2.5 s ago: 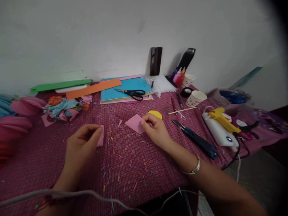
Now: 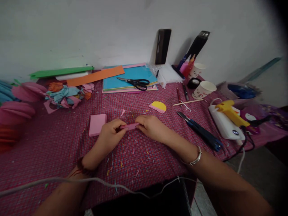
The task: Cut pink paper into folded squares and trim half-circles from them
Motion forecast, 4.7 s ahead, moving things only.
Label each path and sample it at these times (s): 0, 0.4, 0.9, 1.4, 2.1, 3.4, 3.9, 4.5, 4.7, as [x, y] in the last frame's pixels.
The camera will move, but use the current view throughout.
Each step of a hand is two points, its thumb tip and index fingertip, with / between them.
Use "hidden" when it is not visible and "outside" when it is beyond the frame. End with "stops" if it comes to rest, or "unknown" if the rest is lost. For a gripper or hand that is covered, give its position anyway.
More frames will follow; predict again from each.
folded pink paper: [130, 127] [130, 129] [131, 120] [125, 128] [125, 123] [127, 128] [126, 127] [127, 127] [125, 124]
yellow paper half-circle: [159, 106] [159, 106] [159, 106] [159, 106] [159, 106] [159, 106] [156, 103] [154, 104] [146, 108]
left hand: [126, 128]/[126, 131] [122, 121]/[120, 133] [130, 133]/[128, 131] [121, 129]/[117, 131] [121, 127]/[118, 120] [126, 129]/[121, 129] [125, 126]/[118, 132] [122, 126]/[117, 132] [120, 125]/[118, 128]
right hand: [138, 125]/[138, 128] [134, 134]/[136, 132] [134, 128]/[136, 128] [134, 119]/[130, 115] [130, 123]/[127, 126] [138, 118]/[140, 119] [156, 105]/[157, 107] [153, 107]/[155, 105] [147, 109]/[149, 107]

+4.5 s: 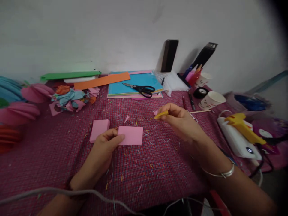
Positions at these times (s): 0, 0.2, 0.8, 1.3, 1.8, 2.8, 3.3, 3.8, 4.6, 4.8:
folded pink paper: [130, 136] [128, 132] [125, 128] [128, 127] [129, 129] [130, 129] [130, 129] [130, 128] [128, 126] [129, 125]
yellow paper half-circle: [162, 114] [153, 118] [152, 117] [131, 135] [133, 133] [132, 134] [133, 133] [132, 133] [131, 131] [132, 131]
left hand: [126, 135]/[119, 140] [124, 133]/[121, 136] [121, 131]/[115, 135] [125, 135]/[120, 139] [127, 135]/[122, 140] [124, 132]/[122, 140] [126, 130]/[122, 136] [128, 134]/[121, 139] [126, 133]/[117, 138] [126, 131]/[120, 137]
right hand: [160, 117]/[162, 115] [153, 119]/[155, 117] [150, 120]/[151, 111] [134, 131]/[138, 134] [133, 131]/[139, 133] [133, 132]/[138, 133] [134, 131]/[138, 133] [135, 127]/[138, 131] [138, 128]/[142, 135] [139, 128]/[143, 135]

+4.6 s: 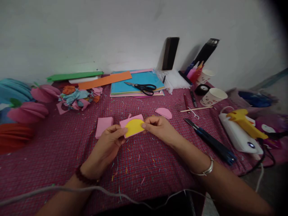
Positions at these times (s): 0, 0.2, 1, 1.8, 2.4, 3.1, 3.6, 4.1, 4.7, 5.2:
left hand: [129, 129]/[121, 134] [129, 127]/[124, 133] [130, 128]/[125, 133] [128, 128]/[124, 133] [128, 128]/[126, 127] [129, 129]/[124, 135] [127, 131]/[125, 135] [130, 129]/[124, 134] [133, 133]/[131, 128] [136, 130]/[133, 128]
right hand: [141, 125]/[145, 131] [141, 124]/[146, 131] [141, 125]/[147, 131] [143, 118]/[142, 127] [137, 133]/[143, 132] [142, 127]/[146, 130] [141, 125]/[144, 128] [142, 124]/[146, 128] [139, 130]/[142, 132] [133, 131]/[137, 132]

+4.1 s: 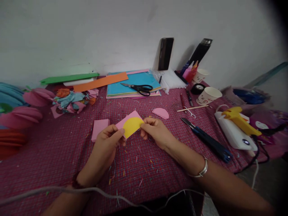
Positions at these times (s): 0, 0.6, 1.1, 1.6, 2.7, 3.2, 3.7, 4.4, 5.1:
folded pink paper: [128, 122] [126, 124] [126, 123] hidden [119, 105] [130, 100] [138, 108] stops
yellow paper half-circle: [132, 127] [130, 129] [128, 129] hidden [120, 111] [135, 108] [143, 117] [140, 116] [140, 116]
black scissors: [139, 88] [139, 88] [139, 88] [139, 88] [142, 87] [186, 151] [181, 153] [174, 147] [172, 147]
left hand: [127, 131]/[120, 136] [130, 135]/[128, 130] [132, 132]/[130, 130] unknown
right hand: [139, 125]/[143, 130] [136, 131]/[139, 133] [129, 132]/[133, 134] [203, 130]/[199, 131] [145, 94]/[144, 86] [200, 175]/[161, 131] [191, 176]/[162, 138] [181, 165]/[158, 138] [180, 161]/[157, 136]

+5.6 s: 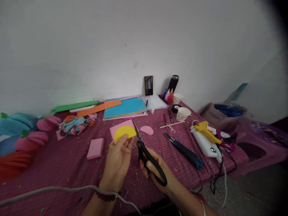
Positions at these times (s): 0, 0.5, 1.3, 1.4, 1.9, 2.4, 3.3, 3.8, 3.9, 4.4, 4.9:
folded pink paper: [122, 128] [123, 129] [123, 130] [123, 130] [123, 130] [124, 130] [125, 130] [125, 130] [125, 130] [126, 133] [130, 142]
yellow paper half-circle: [125, 133] [126, 134] [126, 135] [126, 134] [126, 135] [126, 134] [127, 134] [127, 134] [127, 134] [127, 137] [131, 147]
black scissors: [145, 154] [145, 155] [146, 155] [146, 155] [147, 155] [146, 154] [148, 155] [149, 156] [149, 157] [151, 159] [152, 161]
left hand: [127, 135]/[123, 136] [128, 135]/[124, 136] [128, 137]/[123, 137] [128, 137]/[124, 137] [128, 136]/[124, 136] [129, 137]/[125, 136] [132, 137]/[126, 136] [131, 136]/[126, 136] [131, 137]/[126, 137] [132, 139]/[127, 139] [135, 149]/[133, 145]
right hand: [148, 164]/[138, 148] [147, 165]/[138, 149] [149, 165]/[140, 148] [149, 165]/[140, 148] [149, 166]/[140, 148] [147, 166]/[139, 148] [149, 165]/[141, 151] [149, 167]/[142, 152] [149, 168]/[142, 152] [160, 173]/[144, 156] [161, 177]/[144, 160]

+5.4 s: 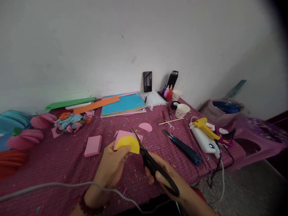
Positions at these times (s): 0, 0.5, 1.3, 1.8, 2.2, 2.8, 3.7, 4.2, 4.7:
folded pink paper: [127, 139] [128, 139] [128, 140] [128, 142] [127, 143] [127, 147] [130, 150] [129, 152] [139, 166]
yellow paper half-circle: [128, 144] [129, 144] [129, 146] [130, 148] [129, 150] [129, 155] [130, 159] [129, 161] [139, 177]
black scissors: [149, 161] [149, 161] [152, 163] [154, 165] [155, 167] [158, 172] [164, 177] [162, 180] [159, 183]
left hand: [133, 145]/[130, 141] [134, 146]/[131, 141] [134, 147]/[132, 142] [134, 150]/[133, 144] [132, 153]/[132, 147] [129, 159]/[133, 152] [130, 164]/[135, 158] [129, 167]/[134, 161] [136, 182]/[142, 175]
right hand: [157, 177]/[142, 154] [157, 177]/[143, 157] [162, 181]/[145, 159] [165, 183]/[147, 165] [168, 189]/[148, 170] [170, 194]/[151, 171] [171, 202]/[155, 175] [181, 204]/[155, 180] [173, 202]/[150, 175]

